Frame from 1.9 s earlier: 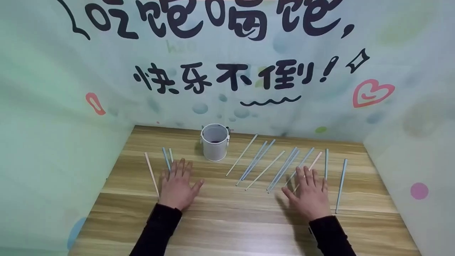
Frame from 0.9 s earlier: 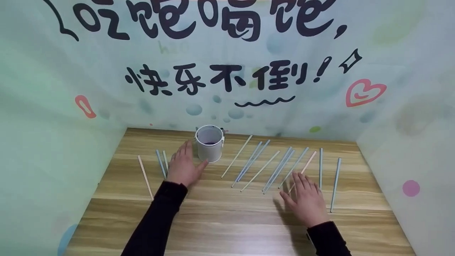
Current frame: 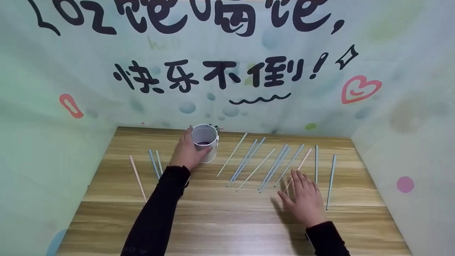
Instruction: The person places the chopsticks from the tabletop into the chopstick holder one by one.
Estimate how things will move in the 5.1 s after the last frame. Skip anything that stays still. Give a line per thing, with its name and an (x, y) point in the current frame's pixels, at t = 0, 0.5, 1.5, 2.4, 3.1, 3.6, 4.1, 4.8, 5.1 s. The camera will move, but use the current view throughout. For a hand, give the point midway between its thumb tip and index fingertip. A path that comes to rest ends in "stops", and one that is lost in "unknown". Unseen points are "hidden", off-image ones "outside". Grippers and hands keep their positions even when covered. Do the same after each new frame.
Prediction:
white metal chopstick holder: (205, 143) (202, 155) (215, 189) (232, 197) stops
left hand: (199, 133) (197, 145) (211, 182) (228, 191) stops

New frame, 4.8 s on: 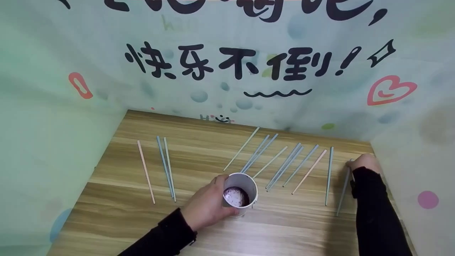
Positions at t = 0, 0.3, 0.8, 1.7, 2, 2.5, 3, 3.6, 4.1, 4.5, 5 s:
blue chopstick: (344, 188) (350, 190) (359, 185) (330, 172) (314, 172) (297, 165) (277, 170) (265, 174) (261, 179) stops
right hand: (349, 162) (353, 161) (359, 150) (335, 119) (322, 116) (308, 113) (291, 123) (278, 134) (271, 143) (269, 146) (269, 148)

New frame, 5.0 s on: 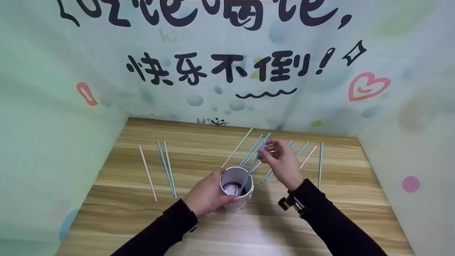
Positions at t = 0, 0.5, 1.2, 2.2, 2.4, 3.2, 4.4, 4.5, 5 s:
blue chopstick: (251, 169) (240, 165) stops
blue chopstick: (321, 169) (321, 169) (321, 169) (321, 169) (321, 169) (321, 169) (304, 147) (306, 148) (309, 147)
right hand: (260, 142) (262, 144) (304, 139) (329, 145) (327, 144) stops

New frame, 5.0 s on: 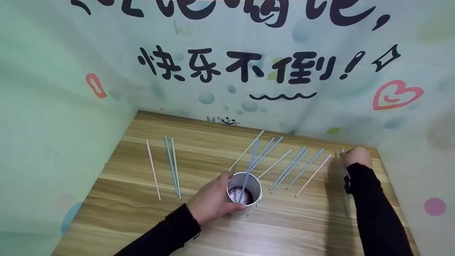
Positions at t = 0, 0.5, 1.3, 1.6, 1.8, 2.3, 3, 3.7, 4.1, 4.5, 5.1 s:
blue chopstick: (346, 183) (350, 177) (352, 156) (339, 152) (331, 150) (313, 148) (286, 147) (270, 161) (262, 171) (259, 174) (256, 173)
right hand: (341, 152) (350, 141) (366, 116) (354, 111) (346, 109) (330, 106) (303, 106) (286, 122) (275, 136) (269, 144) (264, 146)

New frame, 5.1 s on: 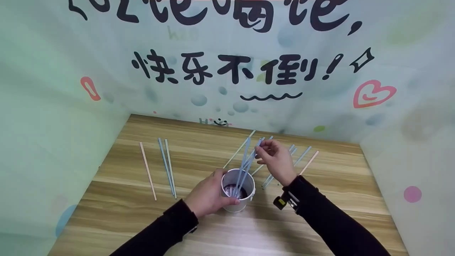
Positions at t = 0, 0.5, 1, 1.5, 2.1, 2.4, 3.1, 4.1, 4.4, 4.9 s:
pink chopstick: (305, 168) (305, 168) (305, 168) (305, 168) (305, 168) (305, 168) (295, 149) (307, 161) (312, 160) (317, 151)
right hand: (256, 143) (266, 141) (309, 141) (327, 145) (320, 148) (318, 149) (313, 152) (316, 154) (317, 150) (327, 134)

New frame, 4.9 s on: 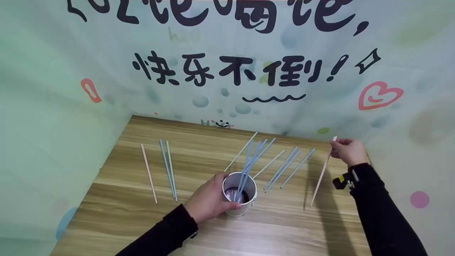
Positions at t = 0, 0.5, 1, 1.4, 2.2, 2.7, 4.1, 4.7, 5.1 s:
pink chopstick: (323, 171) (328, 157) (316, 152) (306, 151) (280, 152) (269, 157) (253, 173) stops
right hand: (331, 137) (341, 120) (332, 113) (323, 112) (296, 118) (284, 126) (263, 145) (286, 142) (312, 140)

